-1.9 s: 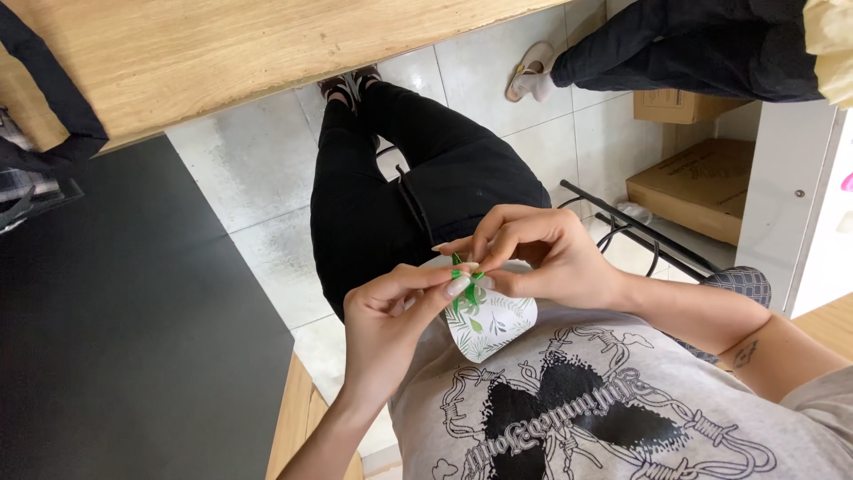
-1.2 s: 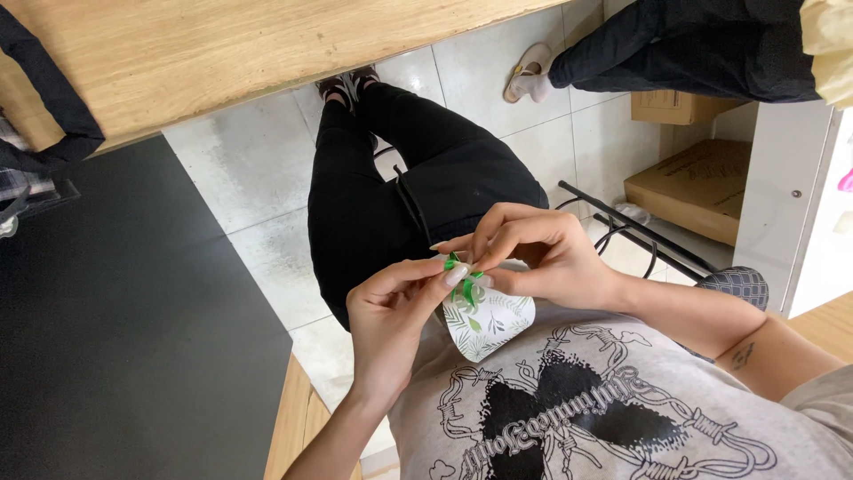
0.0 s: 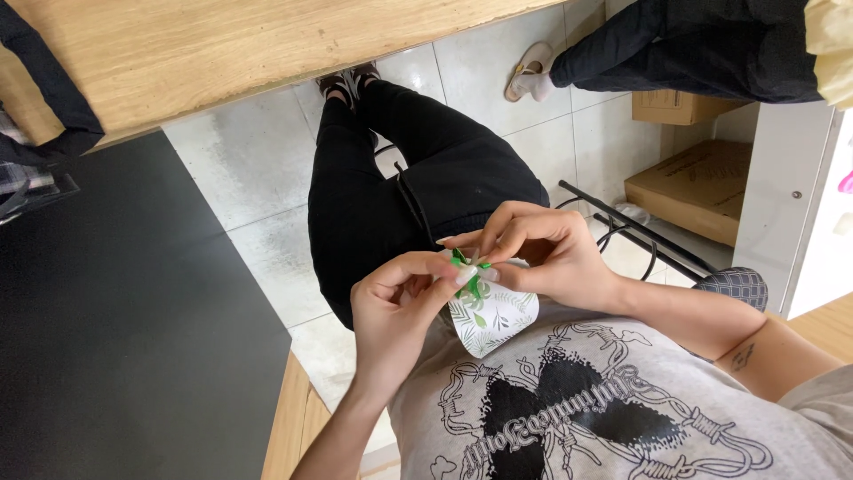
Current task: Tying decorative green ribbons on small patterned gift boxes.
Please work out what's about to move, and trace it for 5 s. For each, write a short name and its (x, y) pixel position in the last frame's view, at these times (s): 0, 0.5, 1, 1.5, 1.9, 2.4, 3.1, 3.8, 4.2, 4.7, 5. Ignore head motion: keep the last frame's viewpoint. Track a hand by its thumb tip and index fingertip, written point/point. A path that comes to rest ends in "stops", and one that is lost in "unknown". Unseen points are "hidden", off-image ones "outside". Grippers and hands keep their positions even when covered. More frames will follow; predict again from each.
green ribbon: (471, 273) (470, 286) (471, 294) stops
left hand: (455, 279)/(453, 274) (458, 299)/(462, 282) (471, 307)/(465, 288) (471, 317)/(469, 294) (472, 319)/(470, 294) (477, 323)/(475, 300) stops
right hand: (493, 274)/(499, 274) (489, 286)/(485, 285) (499, 294)/(487, 283) (497, 315)/(495, 308) (514, 308)/(501, 304) (503, 314)/(492, 301) (496, 322)/(504, 288) (507, 325)/(492, 297) (506, 327)/(493, 301) (507, 323)/(495, 309) (508, 321)/(494, 313)

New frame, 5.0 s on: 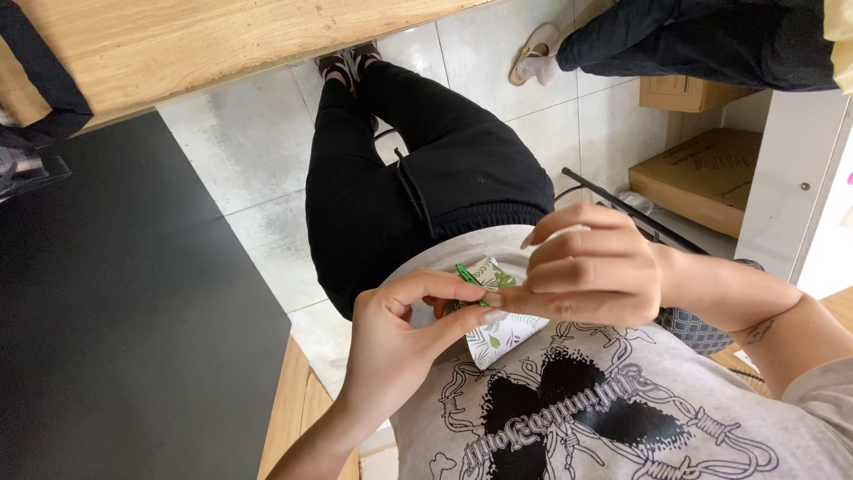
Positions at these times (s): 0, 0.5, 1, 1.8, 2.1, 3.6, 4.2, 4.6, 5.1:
left hand: (486, 314)/(481, 298) (477, 311)/(476, 299) (478, 321)/(477, 312) (492, 352)/(495, 336) (491, 350)/(494, 336) (498, 334)/(497, 324) (475, 309)/(475, 295) (471, 306)/(460, 293) (464, 303)/(458, 299)
right hand: (514, 314)/(500, 306) (500, 321)/(512, 289) (512, 295)/(490, 289) (529, 321)/(502, 307) (538, 329)/(504, 308) (513, 306)/(498, 304) (499, 275)/(477, 278) stops

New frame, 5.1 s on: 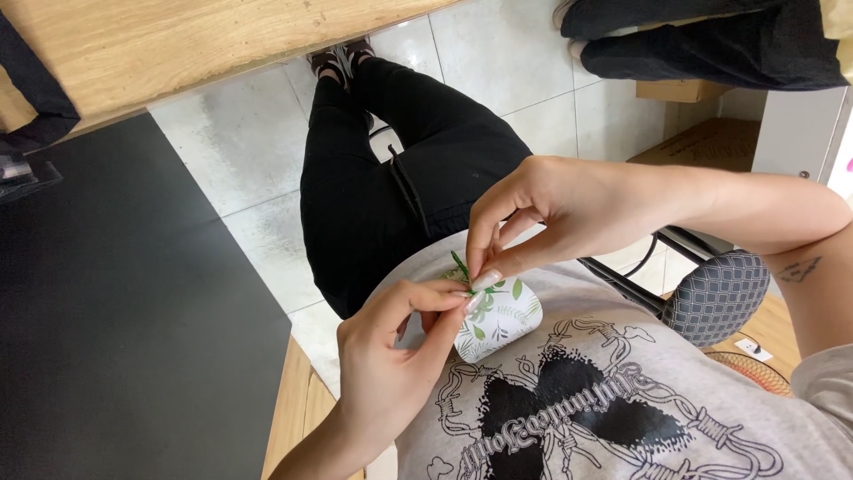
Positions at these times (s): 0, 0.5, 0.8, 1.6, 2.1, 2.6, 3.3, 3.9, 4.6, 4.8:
right hand: (493, 275)/(472, 276) (502, 288)/(473, 275) (498, 298)/(479, 277) (507, 288)/(481, 274) (503, 295)/(480, 282) (505, 286)/(485, 280) (501, 302)/(480, 278) (504, 302)/(478, 277) (525, 294)/(485, 276) (511, 282)/(496, 281)

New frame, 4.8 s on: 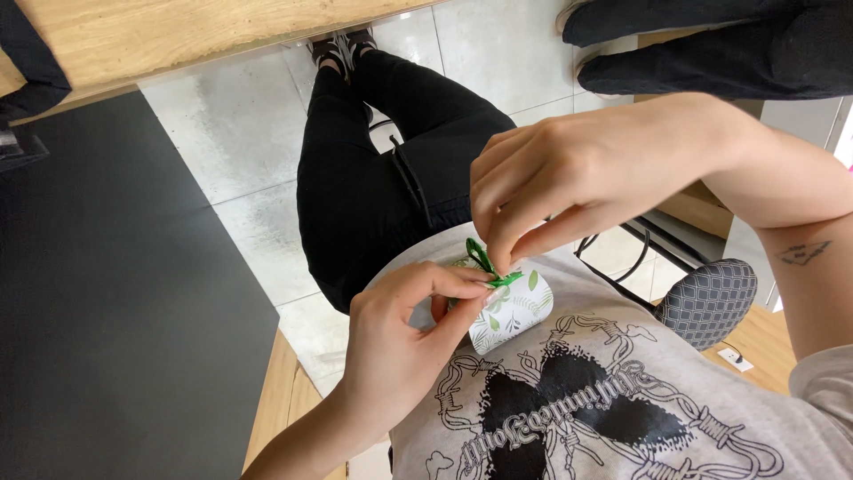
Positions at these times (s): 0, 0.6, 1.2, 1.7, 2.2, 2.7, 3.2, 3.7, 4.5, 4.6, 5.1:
green ribbon: (493, 276) (486, 274) (493, 277) (492, 275) (490, 275) (490, 274) (489, 273) (472, 264) stops
left hand: (483, 294)/(471, 291) (478, 293)/(471, 287) (476, 292)/(470, 286) (477, 290)/(472, 285) (480, 291)/(470, 285) (479, 290)/(469, 284) (470, 290)/(466, 284) (464, 276)/(449, 259) (460, 278)/(456, 271) (459, 278)/(455, 272) (454, 275)/(451, 270)
right hand: (523, 270)/(507, 269) (519, 283)/(503, 275) (520, 287)/(494, 276) (526, 290)/(508, 268) (524, 290)/(505, 272) (523, 284)/(506, 269) (527, 276)/(481, 258) (502, 262)/(484, 253) (497, 261)/(491, 250) (500, 264)/(492, 252) (504, 266)/(485, 254)

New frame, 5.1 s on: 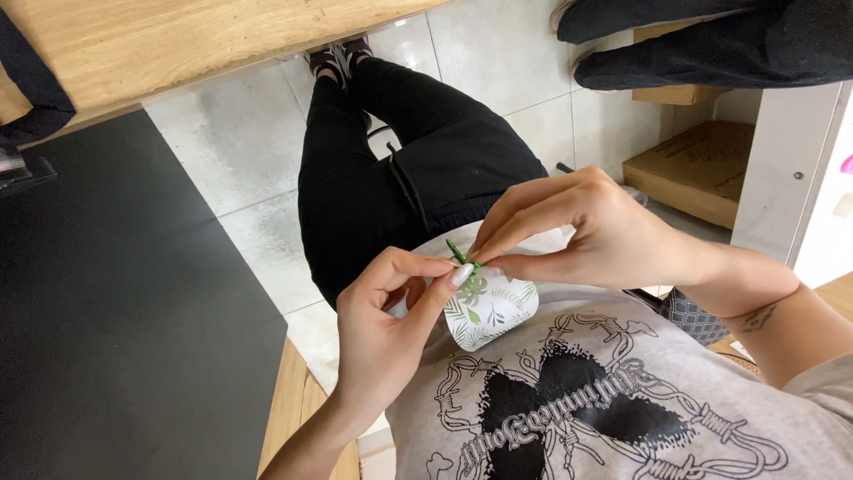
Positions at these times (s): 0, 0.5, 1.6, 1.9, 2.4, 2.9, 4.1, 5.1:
green ribbon: (468, 265) (470, 266) (465, 272) (465, 270) (465, 281) stops
left hand: (450, 278)/(447, 273) (455, 279)/(449, 276) (453, 291)/(457, 275) (448, 290)/(453, 274) (453, 300)/(450, 282) (456, 306)/(453, 289) (458, 298)/(457, 284) (454, 298)/(457, 276)
right hand: (499, 268)/(479, 257) (505, 275)/(491, 269) (508, 284)/(487, 285) (499, 282)/(480, 269) (513, 270)/(487, 272) (510, 283)/(474, 265) (501, 279)/(477, 270) (499, 275)/(458, 248)

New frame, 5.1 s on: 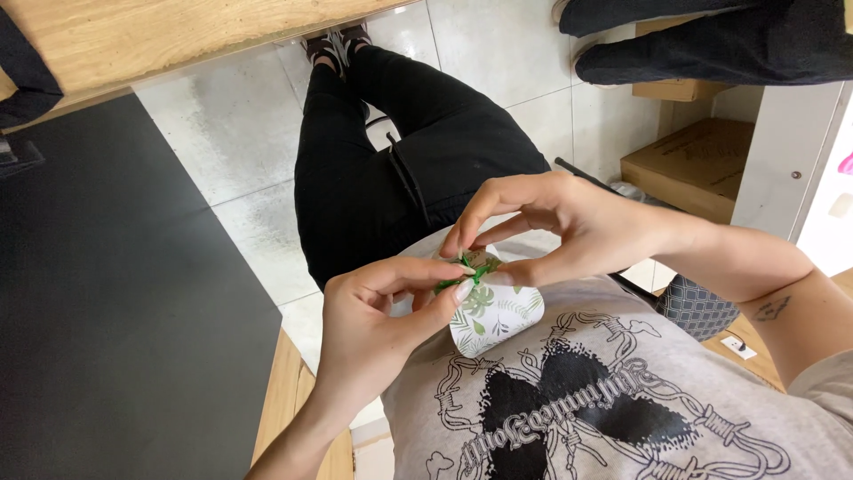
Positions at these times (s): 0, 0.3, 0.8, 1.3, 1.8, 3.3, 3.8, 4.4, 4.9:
left hand: (457, 296)/(461, 274) (459, 305)/(458, 280) (457, 313)/(446, 293) (457, 307)/(446, 282) (472, 313)/(459, 294) (460, 300)/(423, 276) (462, 301)/(431, 291) (463, 304)/(439, 289) (462, 298)/(439, 287)
right hand: (504, 274)/(463, 246) (502, 274)/(456, 259) (501, 283)/(480, 282) (492, 281)/(482, 278) (492, 276)/(479, 269) (481, 254)/(475, 270) (487, 246)/(469, 247) (493, 269)/(472, 276) (486, 270)/(475, 273)

